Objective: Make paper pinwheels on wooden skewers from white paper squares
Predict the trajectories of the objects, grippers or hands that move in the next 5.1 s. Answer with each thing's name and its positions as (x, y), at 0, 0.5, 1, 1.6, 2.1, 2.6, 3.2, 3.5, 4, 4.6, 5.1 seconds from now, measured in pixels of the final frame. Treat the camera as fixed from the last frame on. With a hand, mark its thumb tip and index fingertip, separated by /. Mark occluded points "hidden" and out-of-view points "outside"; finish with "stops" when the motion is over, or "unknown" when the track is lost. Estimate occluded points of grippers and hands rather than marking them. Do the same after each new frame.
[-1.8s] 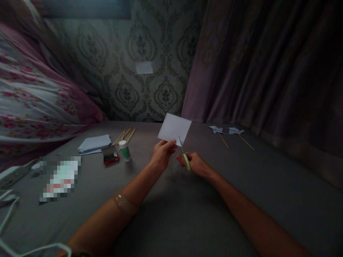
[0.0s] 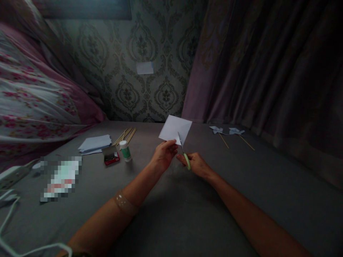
white paper square: (176, 129) (167, 129) (172, 137) (188, 157) (184, 159) (182, 159) stops
green-handled scissors: (184, 153) (186, 161) (230, 172) (245, 178) (246, 176) stops
green and white glue stick: (125, 151) (125, 151) (125, 151) (125, 151) (125, 151) (125, 151) (125, 151) (125, 151) (125, 152) (144, 149) (179, 152)
left hand: (177, 141)/(172, 142) (170, 140)/(165, 141) (173, 145)/(170, 145) (182, 157)/(183, 158) (177, 160)/(177, 157) (175, 164)/(171, 156) (174, 165)/(168, 160) (148, 152)/(146, 157) (130, 151)/(121, 150) (148, 150)/(145, 146) (185, 153)/(177, 153)
right hand: (176, 156)/(185, 166) (180, 168)/(192, 175) (224, 176)/(241, 179) (249, 186)/(263, 191) (249, 185)/(261, 189) (250, 182)/(262, 190) (184, 166)/(179, 163) (185, 168)/(179, 164) (186, 168)/(181, 166) (186, 167)/(184, 171) (179, 165)/(179, 154)

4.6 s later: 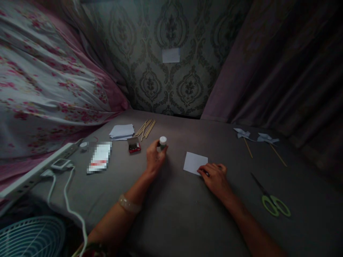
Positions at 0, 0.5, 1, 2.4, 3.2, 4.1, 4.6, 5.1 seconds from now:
green and white glue stick: (162, 144) (196, 154) (196, 158) (218, 153) (201, 155) stops
left hand: (166, 146)/(163, 142) (203, 158)/(194, 156) (199, 159)/(194, 159) (191, 162)/(194, 164) (192, 168)/(195, 171) stops
right hand: (201, 169)/(198, 172) (195, 168)/(196, 156) (194, 165)/(195, 159) (216, 151)/(219, 151) (196, 153)/(200, 153) (195, 159)/(197, 158) (195, 157)/(198, 158) (196, 160)/(198, 158)

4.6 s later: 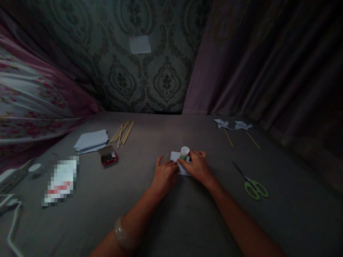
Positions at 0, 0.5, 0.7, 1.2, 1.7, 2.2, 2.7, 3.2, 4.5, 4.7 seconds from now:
green and white glue stick: (184, 155) (185, 155) (185, 155) (186, 155) (186, 154) (186, 155) (185, 155) (185, 155) (189, 151) (206, 147)
right hand: (179, 158)/(183, 158) (181, 160)/(183, 158) (180, 158)/(184, 157) (182, 160)/(186, 158) (181, 160)/(185, 158) (180, 158)/(185, 158) (181, 159)/(184, 158) (181, 160)/(183, 159) (183, 155)/(188, 155) (200, 145)/(202, 149)

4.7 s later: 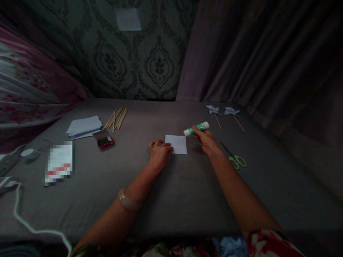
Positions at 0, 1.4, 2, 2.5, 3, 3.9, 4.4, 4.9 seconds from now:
green and white glue stick: (196, 128) (177, 135) (177, 136) (178, 137) (178, 137) (187, 117) (166, 116) (137, 128)
left hand: (172, 151)/(174, 151) (171, 150)/(173, 149) (171, 150)/(173, 149) (171, 150)/(173, 148) (171, 151)/(173, 149) (184, 132)/(178, 122) (173, 123)/(167, 119) unknown
right hand: (191, 126)/(193, 131) (174, 141)/(176, 138) (174, 141)/(175, 137) (173, 142)/(174, 139) (173, 141)/(175, 138) (191, 114)/(188, 118) (197, 124)/(191, 130) (183, 151)/(181, 151)

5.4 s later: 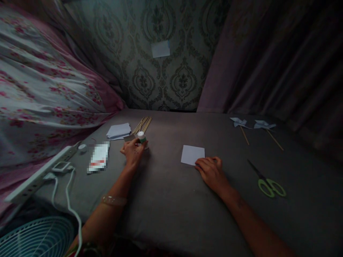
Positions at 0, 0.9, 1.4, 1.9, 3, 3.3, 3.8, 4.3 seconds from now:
white paper square: (193, 155) (193, 155) (193, 156) (193, 157) (210, 155) (211, 155) (203, 154) (192, 156)
left hand: (146, 141)/(142, 141) (184, 155)/(180, 156) (186, 150)/(185, 145) (188, 150)/(187, 148) (201, 148)/(205, 149) (201, 148)/(207, 149) (195, 148)/(193, 148) (188, 149)/(184, 149)
right hand: (197, 164)/(195, 166) (200, 167)/(195, 168) (200, 167)/(195, 168) (201, 165)/(197, 165) (220, 154)/(217, 153) (220, 155)/(218, 153) (213, 157)/(219, 145) (197, 167)/(195, 167)

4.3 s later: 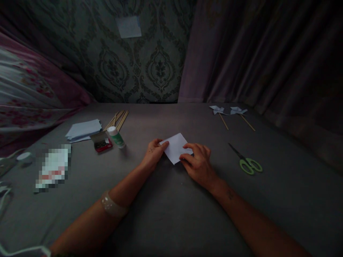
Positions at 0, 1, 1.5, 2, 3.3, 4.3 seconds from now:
left hand: (171, 141)/(167, 142) (173, 158)/(175, 162) (174, 159)/(177, 162) (173, 159)/(179, 157) (172, 161)/(179, 160) (173, 160)/(177, 162)
right hand: (182, 159)/(180, 159) (180, 157)/(181, 159) (180, 155)/(182, 157) (180, 154)/(182, 157) (186, 152)/(180, 152) (182, 154)/(177, 156)

